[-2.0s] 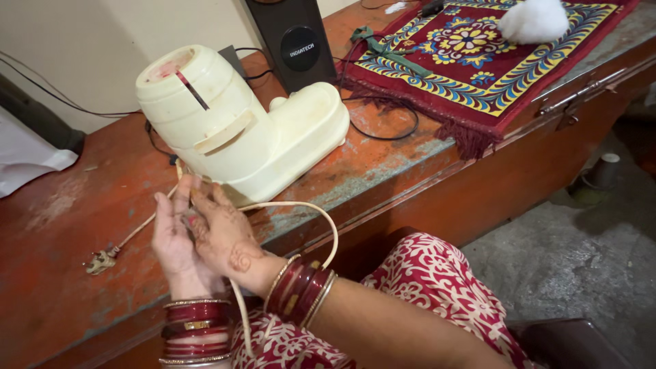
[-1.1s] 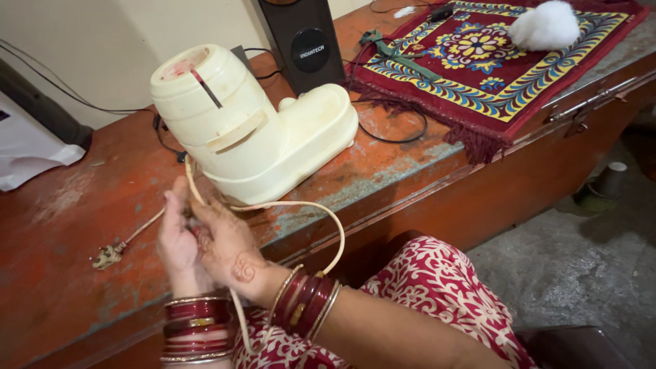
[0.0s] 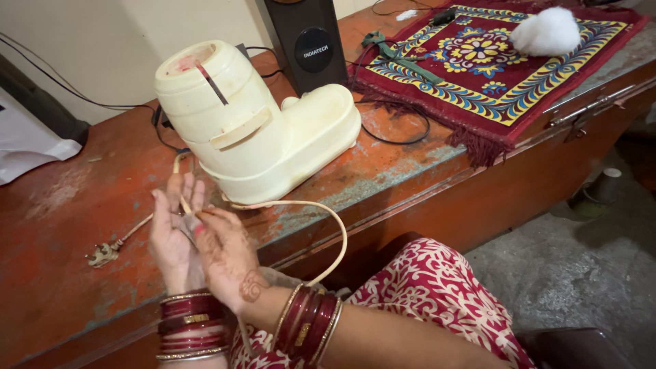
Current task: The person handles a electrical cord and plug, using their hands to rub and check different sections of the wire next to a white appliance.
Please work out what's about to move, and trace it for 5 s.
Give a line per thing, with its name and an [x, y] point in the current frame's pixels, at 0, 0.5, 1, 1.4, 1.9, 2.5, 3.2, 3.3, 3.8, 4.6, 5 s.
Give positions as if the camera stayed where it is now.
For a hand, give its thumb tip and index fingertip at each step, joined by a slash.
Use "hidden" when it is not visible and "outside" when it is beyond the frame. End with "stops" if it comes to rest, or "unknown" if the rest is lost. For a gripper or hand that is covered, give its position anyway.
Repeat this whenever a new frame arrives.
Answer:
cream power cord with plug: [187, 208] [182, 208] [185, 210] [184, 214] [181, 233] [191, 226] [196, 227] [193, 234] [180, 236] [176, 207] [183, 204]
grey cleaning rag: [192, 224] [190, 230] [194, 224] [199, 226] [204, 239] [203, 240] hidden hidden hidden [196, 231] [207, 224]
left hand: [152, 194]/[178, 174] [138, 210]/[175, 182] [138, 208]/[175, 182] [157, 199]/[170, 182] [160, 199]/[143, 187] [182, 205]/[189, 196] [184, 204]/[191, 201] [174, 203]/[181, 197] [161, 211]/[170, 207] [176, 208]/[192, 204] [187, 211]/[198, 200]
right hand: [195, 230]/[199, 213] [184, 231]/[178, 200] [194, 233]/[200, 216] [194, 235]/[209, 234] [199, 242]/[209, 250] [194, 246]/[204, 246] [194, 245]/[206, 263] [191, 252]/[201, 255] [191, 252]/[202, 267] [193, 240]/[199, 237] [195, 219]/[207, 219]

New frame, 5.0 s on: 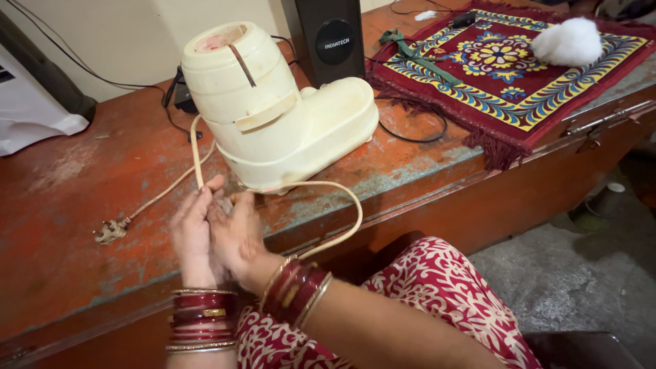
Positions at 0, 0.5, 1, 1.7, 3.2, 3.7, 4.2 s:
cream power cord with plug: [201, 184] [174, 205] [178, 209] [184, 216] [193, 200] [181, 204] [185, 209]
grey cleaning rag: [223, 206] [190, 234] [201, 220] [209, 230] [208, 219] [201, 231] [204, 230]
left hand: [204, 191]/[215, 181] [162, 203]/[183, 197] [164, 199]/[180, 197] [165, 198]/[179, 197] [183, 188]/[203, 185] [163, 188]/[186, 190] [170, 193]/[191, 196]
right hand: [213, 200]/[224, 201] [201, 248]/[183, 213] [207, 219]/[212, 212] [202, 231]/[208, 214] [207, 229]/[206, 206] [210, 245]/[202, 222] [207, 246]/[211, 230]

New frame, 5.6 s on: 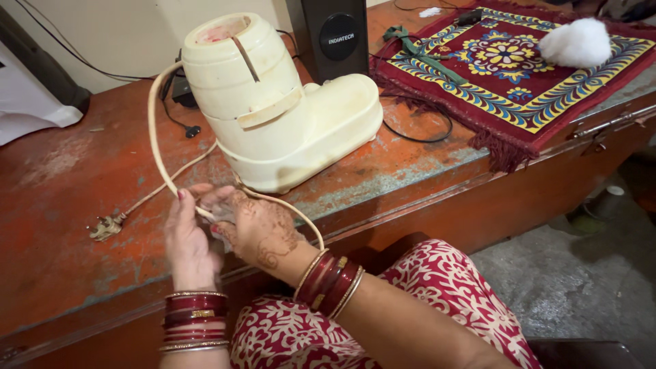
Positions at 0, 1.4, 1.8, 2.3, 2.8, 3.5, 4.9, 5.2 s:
cream power cord with plug: [176, 194] [170, 194] [165, 193] [167, 196] [162, 193] [155, 191] [169, 190] [159, 205]
grey cleaning rag: [218, 217] [210, 233] [215, 238] [215, 252] [211, 248] [206, 244] [202, 225] [210, 215]
left hand: [180, 191]/[204, 189] [175, 190]/[193, 181] [164, 192]/[190, 182] [192, 195]/[213, 191] [195, 196]/[214, 191] [183, 194]/[204, 186] [160, 191]/[193, 173] [143, 197]/[184, 179]
right hand: [221, 227]/[223, 205] [209, 237]/[205, 220] [219, 239]/[219, 221] [208, 231]/[203, 218] [209, 234]/[200, 220] [207, 241]/[199, 221] [195, 217]/[202, 203] [218, 198]/[224, 200]

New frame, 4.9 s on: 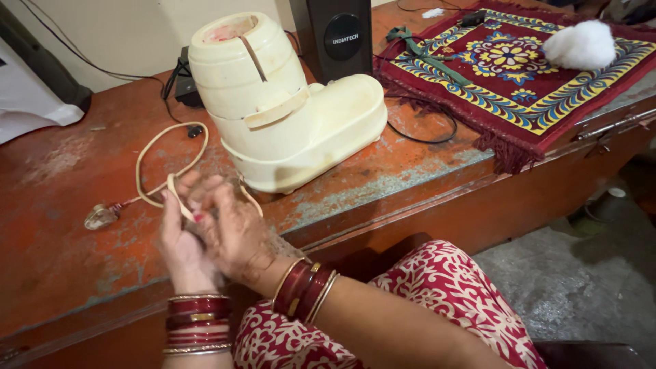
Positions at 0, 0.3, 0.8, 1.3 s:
cream power cord with plug: [172, 191] [162, 206] [149, 210] [146, 213]
grey cleaning rag: [205, 225] [213, 215] [209, 216] [217, 206]
left hand: [163, 191]/[196, 174] [146, 197]/[187, 179] [149, 208]/[194, 172] [152, 206]/[196, 177]
right hand: [198, 218]/[205, 204] [220, 199]/[226, 201] [222, 206]/[253, 188] [231, 203]/[249, 184]

